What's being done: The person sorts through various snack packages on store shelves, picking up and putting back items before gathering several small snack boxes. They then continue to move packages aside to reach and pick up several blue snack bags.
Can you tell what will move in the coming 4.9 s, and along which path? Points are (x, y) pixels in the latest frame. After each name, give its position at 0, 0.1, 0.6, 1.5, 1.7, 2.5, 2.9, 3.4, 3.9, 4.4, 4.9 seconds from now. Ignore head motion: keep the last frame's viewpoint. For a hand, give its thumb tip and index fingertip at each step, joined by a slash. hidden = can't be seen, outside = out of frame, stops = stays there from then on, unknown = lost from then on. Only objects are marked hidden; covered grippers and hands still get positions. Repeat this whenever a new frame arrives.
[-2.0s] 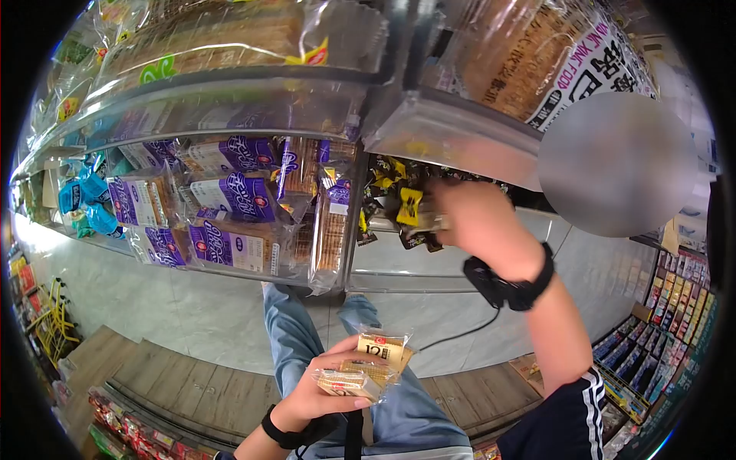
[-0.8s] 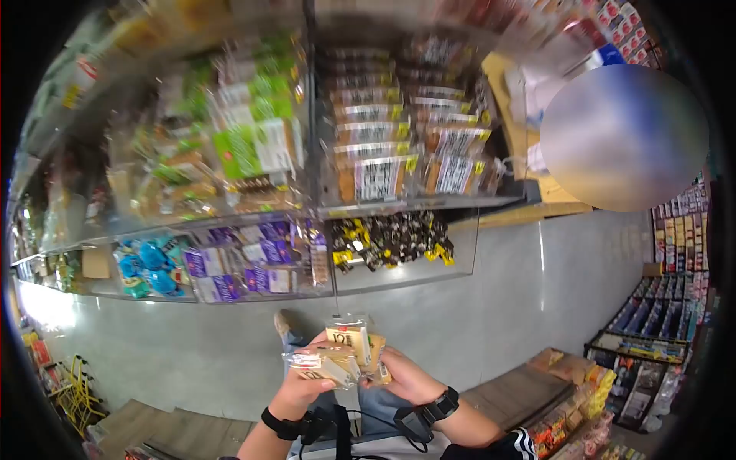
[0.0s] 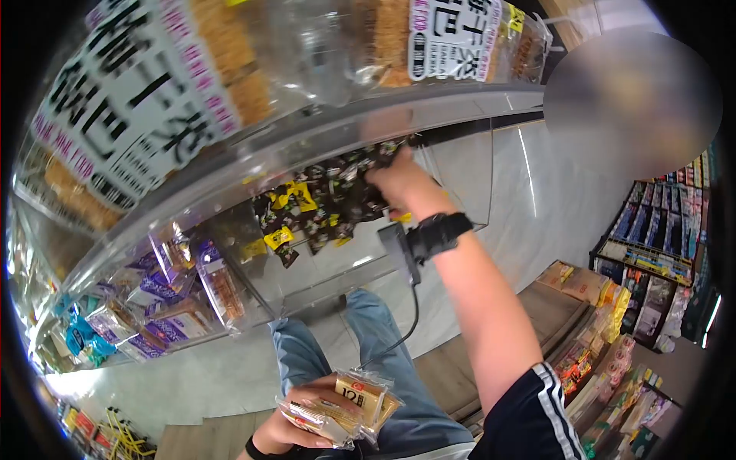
bunch of small wrapped cracker packets: (345, 408) (344, 402) (367, 403) hidden hidden hidden hidden hidden hidden hidden hidden
single small wrapped cracker packet: hidden hidden hidden (528, 343) (413, 411) hidden hidden hidden hidden hidden hidden
pile of black and yellow wrapped candies: (328, 198) (325, 203) (346, 189) (335, 205) stops
left hand: (326, 452)/(356, 411) (328, 446)/(356, 407) (358, 443)/(379, 404) unknown
right hand: (368, 177)/(396, 162) (341, 204)/(370, 174) (334, 252)/(337, 202) (525, 341)/(533, 286) (387, 430)/(434, 356) unknown

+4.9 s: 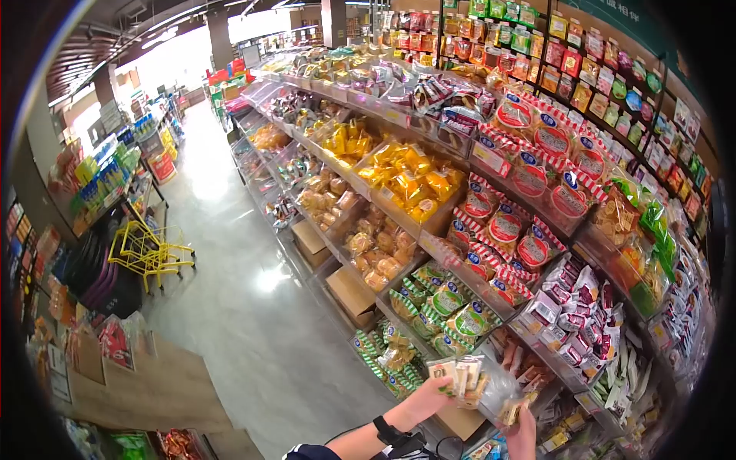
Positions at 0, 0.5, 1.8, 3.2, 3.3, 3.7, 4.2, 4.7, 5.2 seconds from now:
bunch of small wrapped cracker packets: (460, 378) (482, 411) outside hidden hidden hidden outside outside outside
left hand: (453, 384)/(463, 373) (484, 421)/(492, 396) outside unknown
right hand: (521, 408)/(512, 404) (503, 420)/(498, 412) outside unknown

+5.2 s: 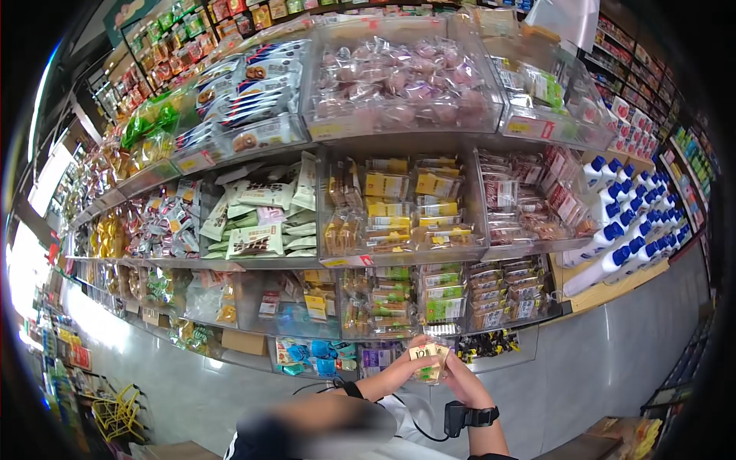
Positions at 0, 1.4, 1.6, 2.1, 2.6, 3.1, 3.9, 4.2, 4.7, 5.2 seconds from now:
bunch of small wrapped cracker packets: (428, 360) (483, 347) (470, 349) hidden hidden hidden hidden hidden hidden hidden
blue and silver snack bag: hidden hidden hidden (324, 365) (324, 365) (308, 362) stops
teal snack bag: hidden hidden hidden (347, 352) (347, 352) (347, 347) (347, 325) (339, 323) (350, 320) (345, 327)
left hand: (434, 357)/(432, 340) (324, 358)/(321, 346) (283, 382)/(280, 373) (288, 384)/(289, 378) (292, 357)/(285, 340) (293, 367)/(289, 357) stops
right hand: (443, 358)/(435, 346) (472, 351)/(490, 342) (458, 353)/(476, 347) (476, 343)/(484, 339) (372, 370)/(373, 366) (339, 351)/(337, 338) (341, 333)/(339, 320) (334, 335)/(332, 325) (336, 325)/(346, 324) (336, 330)/(343, 328)

